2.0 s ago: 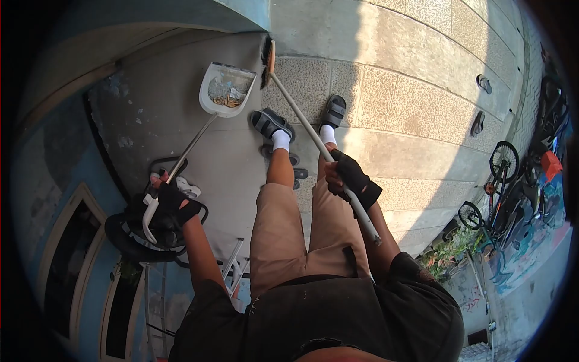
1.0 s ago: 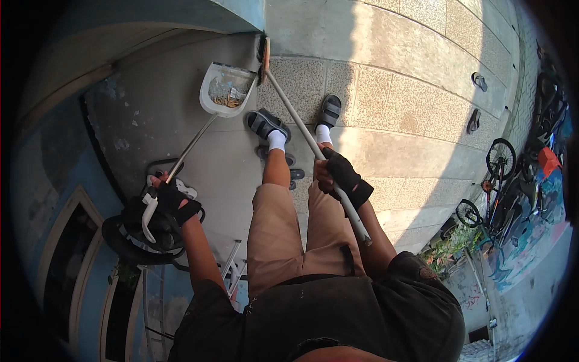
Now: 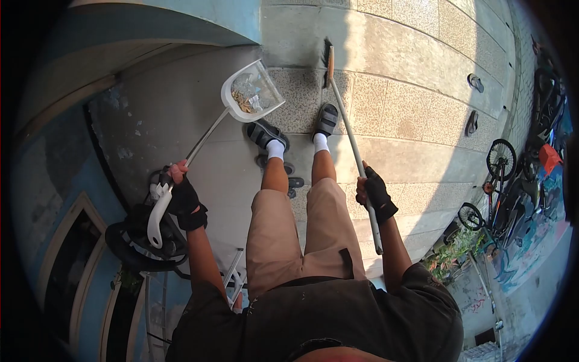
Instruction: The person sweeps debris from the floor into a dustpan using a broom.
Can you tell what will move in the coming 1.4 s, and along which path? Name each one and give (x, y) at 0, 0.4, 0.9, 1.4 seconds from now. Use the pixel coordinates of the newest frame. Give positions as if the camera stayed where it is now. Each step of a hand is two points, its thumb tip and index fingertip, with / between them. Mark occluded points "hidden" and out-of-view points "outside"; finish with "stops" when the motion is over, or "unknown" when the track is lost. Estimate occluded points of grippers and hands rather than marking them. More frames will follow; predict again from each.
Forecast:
broom with pale handle and black bristles: (348, 129) (373, 131) (375, 125) (338, 108)
white long-handled dustpan: (250, 94) (353, 55) (351, 12) outside
left hand: (173, 166)/(183, 170) (296, 21)/(284, 24) outside outside
right hand: (360, 179)/(362, 161) (379, 178)/(381, 164) (380, 177)/(380, 161) (362, 172)/(360, 149)

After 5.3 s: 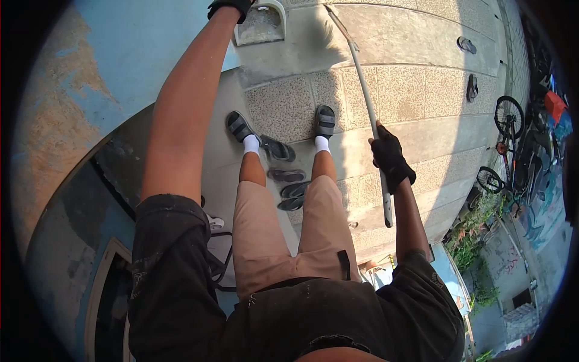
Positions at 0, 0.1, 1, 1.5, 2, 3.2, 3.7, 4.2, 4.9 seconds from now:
broom with pale handle and black bristles: (366, 95) (363, 75) (373, 58) (351, 111) (334, 91) (305, 145) (318, 92) (312, 89) (332, 123)
right hand: (370, 133)/(375, 117) (367, 116)/(369, 107) (374, 94)/(373, 88) (371, 165)/(370, 143) (343, 135)/(344, 129) (340, 191)/(330, 168) (355, 141)/(347, 119) (344, 143)/(341, 123) (340, 174)/(343, 156)

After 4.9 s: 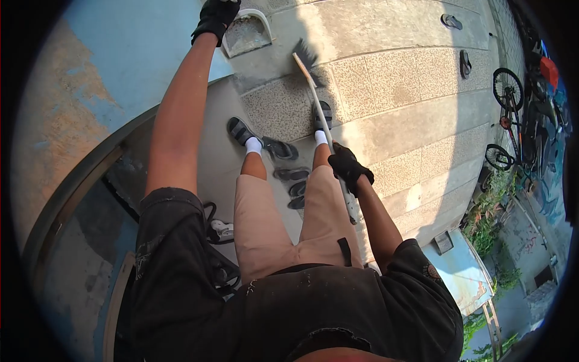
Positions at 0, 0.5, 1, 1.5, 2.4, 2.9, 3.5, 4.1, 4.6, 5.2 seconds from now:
broom with pale handle and black bristles: (319, 110) (365, 166) (416, 235) (433, 262) (471, 243) (478, 245) (488, 243) (479, 258) (475, 264) (463, 272)
white long-handled dustpan: (246, 33) (276, 77) (407, 166) (477, 193) (497, 212) (500, 220) (505, 216) (493, 234) (483, 247) (476, 252)
left hand: outside (197, 24)/(196, 38) (408, 72)/(388, 70) (514, 151)/(508, 145) (520, 187)/(518, 188) (521, 203)/(516, 201) (525, 198)/(522, 198) (512, 220)/(509, 220) (501, 234)/(500, 234) (489, 245)/(487, 242)
right hand: (333, 158)/(335, 141) (356, 219)/(362, 202) (400, 251)/(398, 249) (420, 270)/(417, 271) (460, 255)/(458, 254) (472, 252)/(470, 251) (482, 249)/(481, 250) (474, 263)/(473, 263) (471, 268)/(470, 266) (463, 274)/(462, 270)

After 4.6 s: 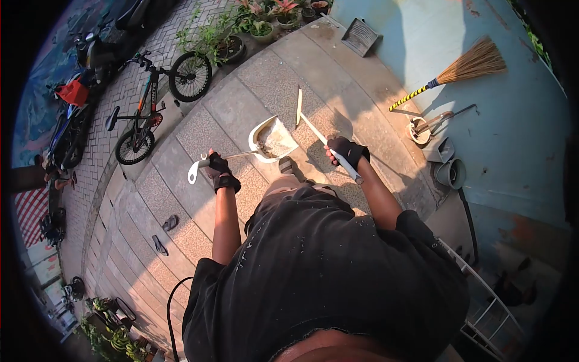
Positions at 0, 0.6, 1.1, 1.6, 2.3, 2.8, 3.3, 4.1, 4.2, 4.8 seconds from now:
broom with pale handle and black bristles: (315, 131) (362, 99) (385, 82) (401, 100) (405, 125) (409, 132) (410, 119) (364, 68) (355, 58) (315, 19)
white long-handled dustpan: (271, 139) (299, 110) (356, 113) (400, 125) (424, 121) (418, 122) (420, 107) (393, 65) (386, 56) (338, 15)
gray rectangular trash bin: (439, 149) (439, 149) (439, 149) (439, 149) (439, 149) (440, 151) (446, 150) (416, 82) (409, 70) (362, 24)
left hand: (209, 149)/(213, 154) (258, 111)/(259, 121) (332, 107)/(327, 107) (385, 104)/(377, 98) (413, 121)/(408, 120) (410, 133)/(406, 132) (411, 119)/(406, 119) (369, 65)/(365, 67) (361, 54)/(357, 57) (314, 16)/(311, 19)
right hand: (327, 144)/(325, 149) (367, 101)/(360, 106) (389, 75)/(384, 83) (397, 92)/(395, 98) (438, 134)/(435, 138) (437, 156)/(432, 154) (445, 161)/(443, 161) (425, 97)/(422, 98) (418, 83)/(415, 85) (370, 35)/(367, 38)

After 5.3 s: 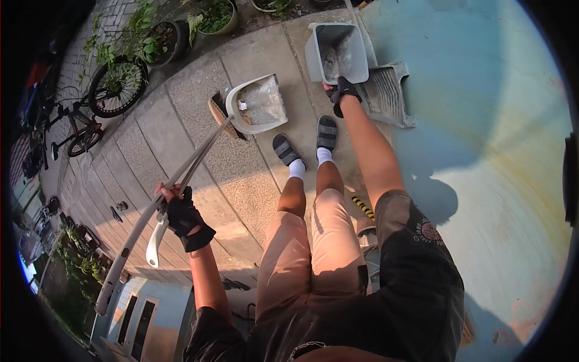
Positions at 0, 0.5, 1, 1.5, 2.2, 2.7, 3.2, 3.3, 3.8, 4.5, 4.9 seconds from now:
broom with pale handle and black bristles: (181, 172) (185, 173) (168, 219) (231, 211) (391, 297) (427, 267) (431, 258) (430, 258) (425, 257) (432, 261) (430, 263)
white long-handled dustpan: (256, 105) (257, 106) (243, 154) (209, 265) (159, 262) (290, 203) (436, 178) (444, 178) (397, 128) (423, 124) (428, 98)
left hand: (164, 190)/(162, 182) (168, 188)/(167, 183) (173, 216)/(171, 203) (196, 252)/(179, 218) (115, 241)/(125, 227) (89, 182)/(130, 160) unknown
right hand: (337, 78)/(333, 77) (330, 93)/(326, 96) (204, 164)/(191, 191) (205, 184)/(206, 198) (394, 323)/(388, 313) (425, 287)/(422, 285) (431, 278)/(426, 276) (431, 278)/(424, 275) (426, 279)/(424, 282) (432, 279)/(431, 283) (431, 281)/(429, 287)

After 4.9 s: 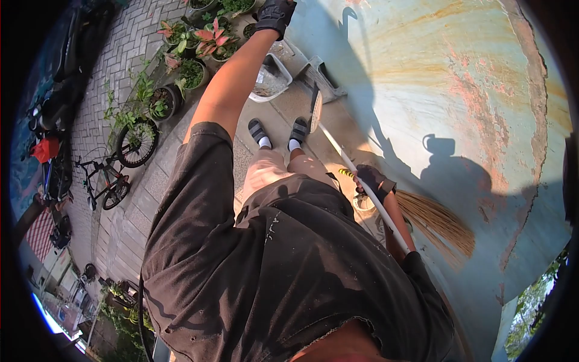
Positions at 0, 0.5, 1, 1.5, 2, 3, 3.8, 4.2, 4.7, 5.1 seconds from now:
broom with pale handle and black bristles: (344, 157) (345, 159) (344, 156) (346, 159) (342, 158) (340, 162) (340, 166) (336, 162) (338, 141) (336, 154)
left hand: outside (284, 3)/(276, 1) (270, 16)/(257, 14) (273, 13)/(261, 13) (272, 11)/(260, 13) (284, 16)/(276, 12) (295, 22)/(288, 17) (294, 23)/(287, 19) stops
right hand: (355, 171)/(357, 176) (356, 171)/(353, 177) (354, 173)/(357, 177) (357, 173)/(359, 181) (355, 174)/(358, 181) (353, 179)/(353, 183) (351, 181)/(351, 186) (338, 159)/(335, 158) (326, 123)/(318, 120) (323, 134)/(314, 130)

